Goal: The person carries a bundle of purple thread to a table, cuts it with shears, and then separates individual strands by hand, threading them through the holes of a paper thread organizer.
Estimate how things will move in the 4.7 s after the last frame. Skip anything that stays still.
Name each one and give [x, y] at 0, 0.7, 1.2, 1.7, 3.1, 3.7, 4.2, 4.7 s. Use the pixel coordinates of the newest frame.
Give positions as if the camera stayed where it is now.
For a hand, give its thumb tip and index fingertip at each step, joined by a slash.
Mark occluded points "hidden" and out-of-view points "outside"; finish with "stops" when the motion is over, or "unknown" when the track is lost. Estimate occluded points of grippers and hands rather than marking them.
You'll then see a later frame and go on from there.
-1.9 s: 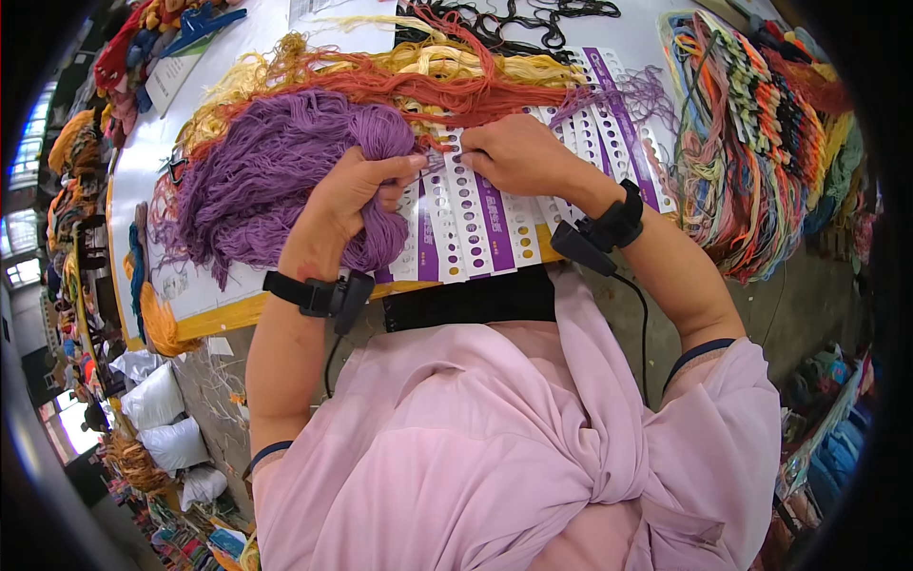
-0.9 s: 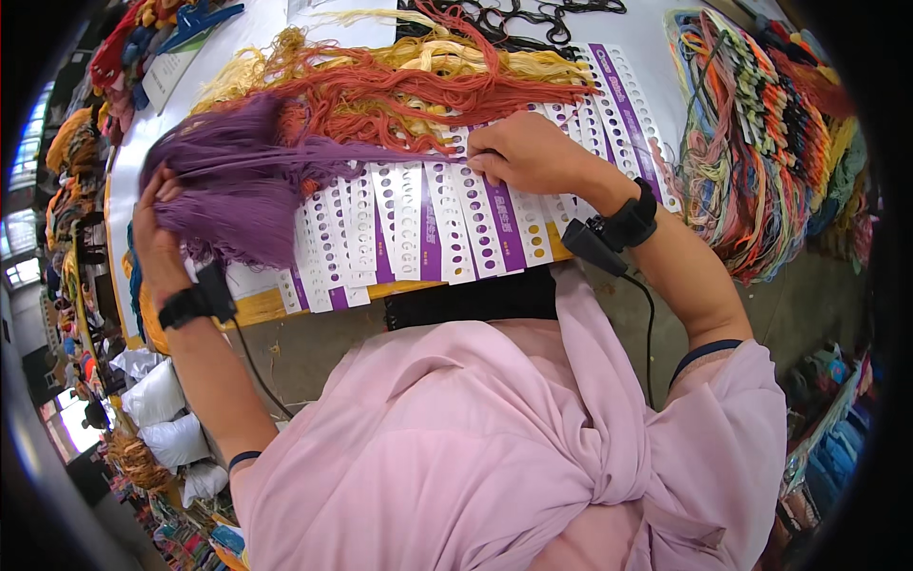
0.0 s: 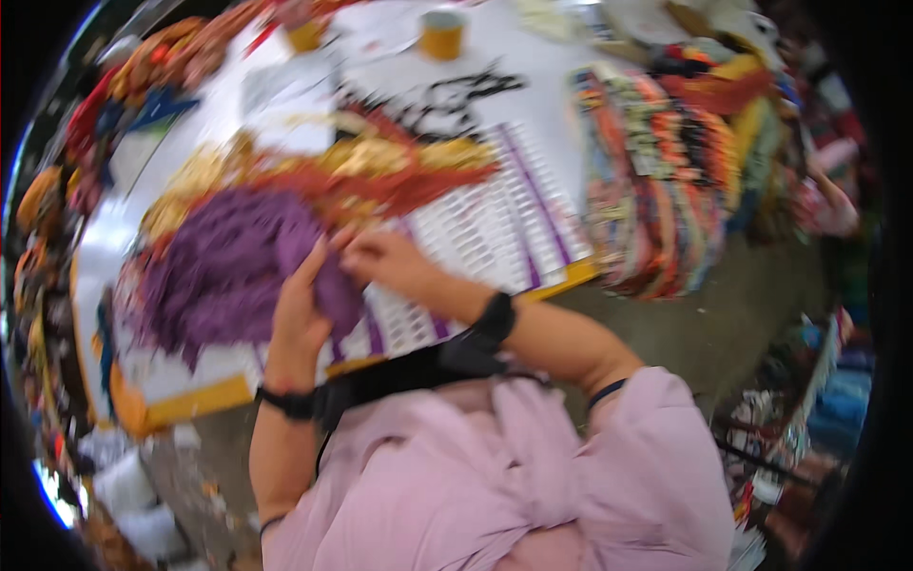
purple thread bundle: [250, 266] [242, 268] [238, 275] [243, 273] [184, 287] [267, 255] stops
length of purple thread: hidden hidden [354, 257] [355, 255] [629, 138] [530, 165] stops
white and purple thread organizer card: hidden hidden hidden hidden [524, 228] [494, 245] [483, 242] [438, 274]
left hand: [320, 241]/[352, 233] [338, 261]/[337, 236] [339, 262]/[335, 237] [343, 260]/[336, 232] [92, 300]/[98, 288] [396, 224]/[401, 227] [413, 236]/[410, 237] [408, 232]/[406, 235]
right hand: [348, 263]/[348, 266] [364, 245]/[364, 255] [369, 243]/[365, 255] [357, 263]/[360, 270] [730, 147]/[732, 144] [453, 189]/[448, 202] [450, 182]/[445, 194] [425, 201]/[422, 205]

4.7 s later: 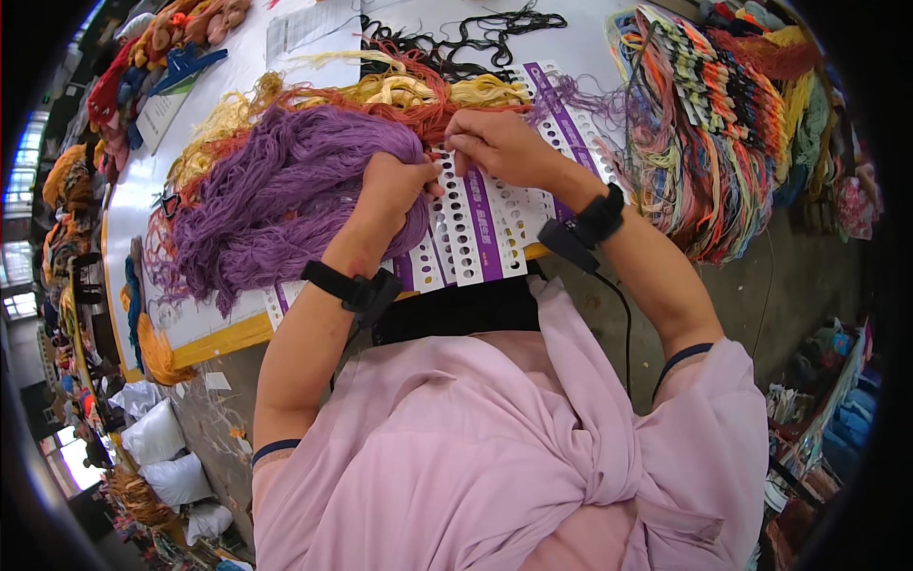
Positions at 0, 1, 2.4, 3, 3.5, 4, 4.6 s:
purple thread bundle: [297, 193] [299, 192] [219, 220] [280, 204] stops
length of purple thread: [573, 100] [567, 100] [354, 174] hidden hidden hidden hidden
left hand: [441, 167]/[438, 169] [441, 172]/[442, 168] [174, 163]/[183, 158] [363, 159]/[396, 152] [384, 187]/[390, 163] stops
right hand: [459, 133]/[456, 138] [454, 160]/[456, 154] [460, 161]/[469, 174] [391, 180]/[397, 185] [416, 173]/[414, 179] [403, 180]/[402, 189] [410, 185]/[411, 192]

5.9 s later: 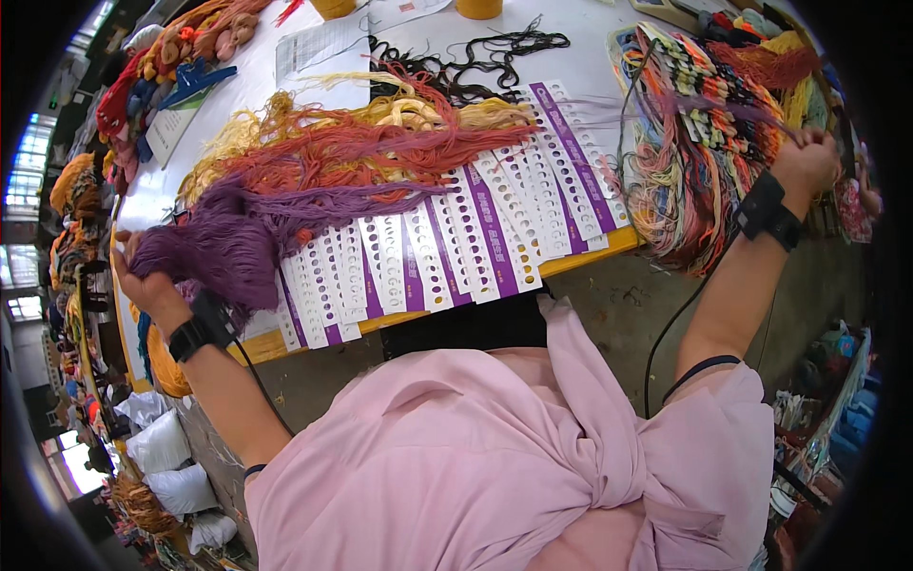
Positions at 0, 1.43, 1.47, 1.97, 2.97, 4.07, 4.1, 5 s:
purple thread bundle: [221, 243] [323, 203] [322, 203] [324, 199] [248, 231] [257, 191] [285, 204] [301, 232]
length of purple thread: [699, 108] [596, 128] [597, 129] [598, 135] [356, 182] hidden hidden hidden
white and purple thread organizer card: [553, 188] [489, 226] [488, 226] [494, 227] [487, 239] [464, 255] stops
left hand: [124, 250]/[126, 232] [455, 186]/[457, 191] [451, 185]/[452, 192] [454, 176]/[458, 176] [298, 251]/[281, 238] [259, 133]/[297, 124] [334, 139]/[361, 136] [398, 181]/[412, 164]
right hand: [792, 105]/[790, 98] [481, 179]/[482, 173] [483, 177]/[485, 172] [485, 187]/[492, 189] [470, 224]/[449, 183] [475, 179]/[474, 177] [478, 169]/[477, 171] [423, 195]/[423, 199]

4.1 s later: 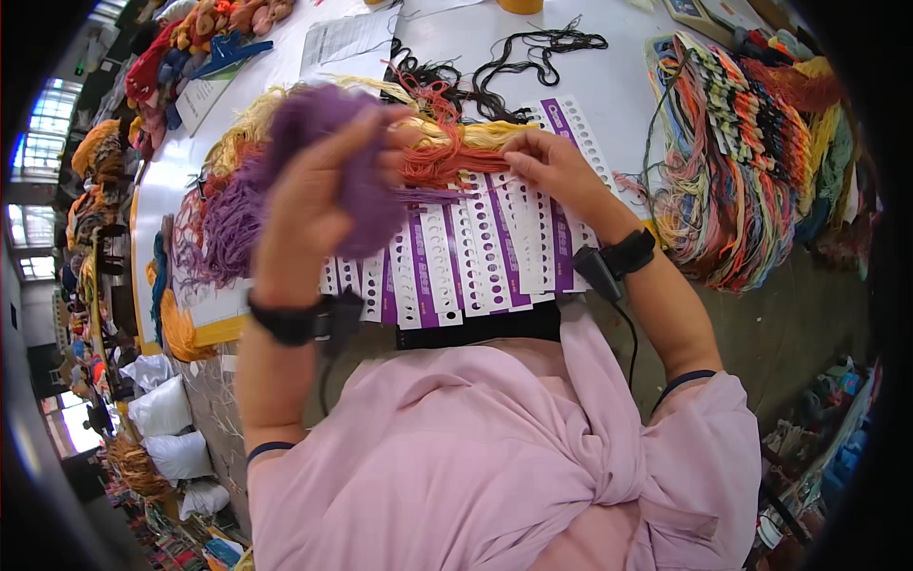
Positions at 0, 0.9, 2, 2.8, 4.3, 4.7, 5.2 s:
purple thread bundle: [314, 174] [327, 205] stops
left hand: [369, 114]/[396, 114] [429, 163]/[444, 148] [419, 171]/[442, 156] [409, 162]/[442, 157] [408, 163]/[436, 159] [447, 179]/[444, 156] [447, 180]/[444, 168]
right hand: [509, 159]/[508, 161] [453, 179]/[452, 184] [449, 176]/[447, 176] [457, 177]/[450, 180] [463, 167]/[456, 172] [470, 180]/[463, 194] [473, 177]/[468, 191]

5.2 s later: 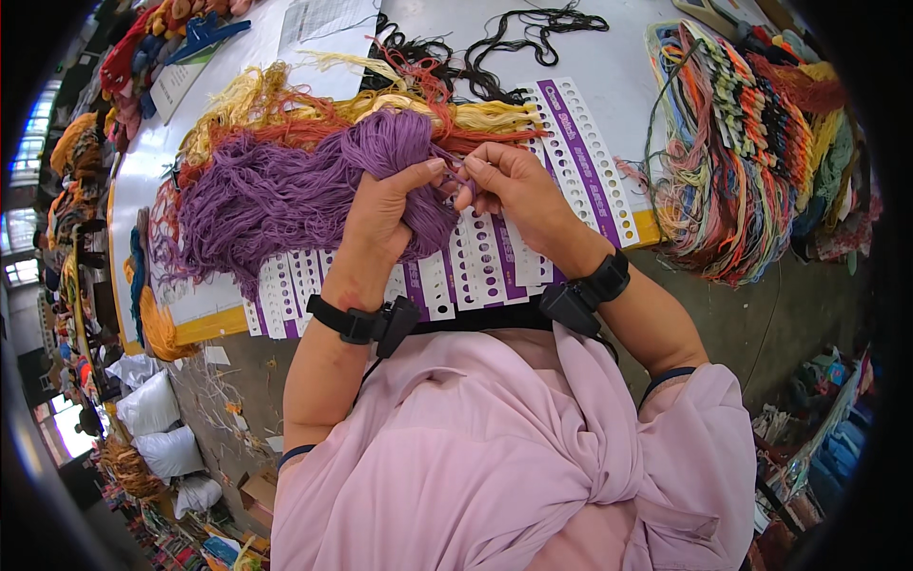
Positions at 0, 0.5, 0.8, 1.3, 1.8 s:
left hand: [441, 164]/[437, 151] [436, 165]/[434, 151] [440, 167]/[435, 150] [406, 141]/[440, 132] [429, 159]/[440, 135]
right hand: [469, 161]/[463, 177] [467, 161]/[462, 174] [470, 159]/[461, 177] [442, 174]/[438, 168] [446, 171]/[442, 174]

